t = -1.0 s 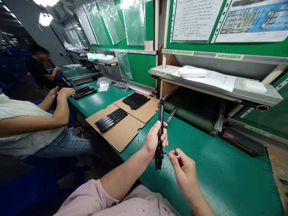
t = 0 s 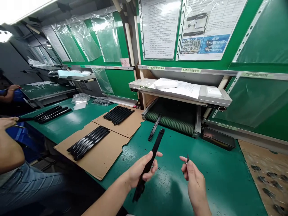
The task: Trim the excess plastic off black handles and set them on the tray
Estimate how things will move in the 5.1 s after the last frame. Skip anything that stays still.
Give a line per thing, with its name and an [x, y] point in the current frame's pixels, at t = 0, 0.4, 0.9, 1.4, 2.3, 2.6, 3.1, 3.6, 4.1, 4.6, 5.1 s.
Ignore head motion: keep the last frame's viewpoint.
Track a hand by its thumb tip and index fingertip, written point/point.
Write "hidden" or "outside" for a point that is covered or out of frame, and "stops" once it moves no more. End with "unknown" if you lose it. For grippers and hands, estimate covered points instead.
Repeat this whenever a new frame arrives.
long black plastic handle: [149, 163] [151, 170] [156, 170] [156, 173] [141, 150] [139, 148] [125, 130] [126, 119] stops
long black plastic handle: [154, 128] [154, 128] [154, 128] [154, 128] [154, 128] [154, 128] [154, 128] [154, 128] [154, 128] [154, 130] [156, 155]
pink craft knife: [188, 165] [187, 159] [192, 162] [197, 163] [151, 186] [152, 181] [156, 160] [163, 132] [182, 120] [185, 117] [205, 149]
left hand: [154, 154]/[162, 156] [152, 166]/[160, 168] [156, 169]/[163, 170] [159, 169]/[165, 173] [142, 145]/[146, 140] [132, 139]/[140, 136] [127, 134]/[125, 127] [127, 121]/[126, 120] [131, 119]/[132, 117] [154, 133]/[155, 128] [156, 158]/[159, 149]
right hand: [190, 162]/[182, 158] [176, 151]/[177, 144] [179, 150]/[179, 146] [181, 149]/[181, 147] [146, 166]/[143, 176] [144, 166]/[141, 169] [148, 156]/[149, 163] [158, 129]/[160, 131] [175, 115]/[175, 115] [180, 113]/[179, 111] [202, 135]/[201, 138]

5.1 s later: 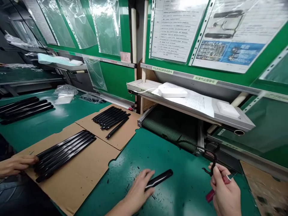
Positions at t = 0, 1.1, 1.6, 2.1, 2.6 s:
long black plastic handle: [153, 182] [165, 186] [165, 186] [165, 186] [159, 176]
pink craft knife: [220, 186] hidden outside outside outside
small black plastic piece: [213, 165] outside outside hidden hidden
left hand: [153, 187]/[156, 171] outside outside outside/[187, 208] [161, 179]/[160, 175]

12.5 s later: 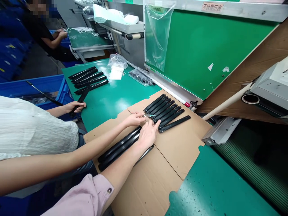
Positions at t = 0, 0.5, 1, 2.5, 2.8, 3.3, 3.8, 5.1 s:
pink craft knife: hidden hidden [184, 160] [194, 166] stops
left hand: [157, 129]/[159, 121] [158, 124]/[158, 123] [159, 124]/[158, 125] [149, 190]/[162, 164] [144, 153]/[146, 141] [185, 179]/[186, 138] [146, 110]/[140, 93] [165, 130]/[168, 120]

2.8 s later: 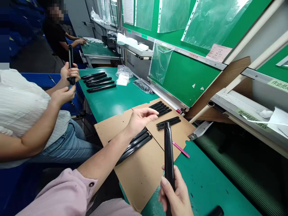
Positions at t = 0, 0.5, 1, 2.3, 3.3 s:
long black plastic handle: [169, 165] [159, 173] [166, 169] [173, 162] [177, 169]
left hand: [158, 116]/[158, 114] [177, 126]/[177, 110] [156, 103]/[153, 93] [166, 115]/[167, 112] [186, 167]/[187, 174]
right hand: [164, 175]/[162, 170] [150, 186]/[154, 177] [160, 181]/[160, 175] [166, 171]/[165, 168] [171, 175]/[176, 165]

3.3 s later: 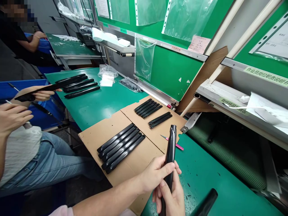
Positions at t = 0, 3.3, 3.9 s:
long black plastic handle: [169, 167] [167, 183] [167, 186]
white sponge block: hidden [214, 169] [194, 146]
left hand: [177, 165]/[179, 170] [169, 162]/[176, 179] [168, 169]/[172, 196]
right hand: [163, 175]/[169, 162] [202, 190]/[204, 171] [186, 169]/[186, 152]

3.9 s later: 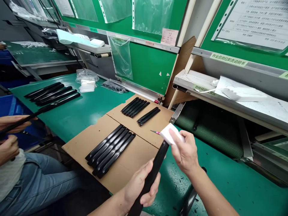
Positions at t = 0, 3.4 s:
long black plastic handle: [151, 177] [130, 147]
left hand: [152, 161]/[156, 184] [126, 150]/[129, 141]

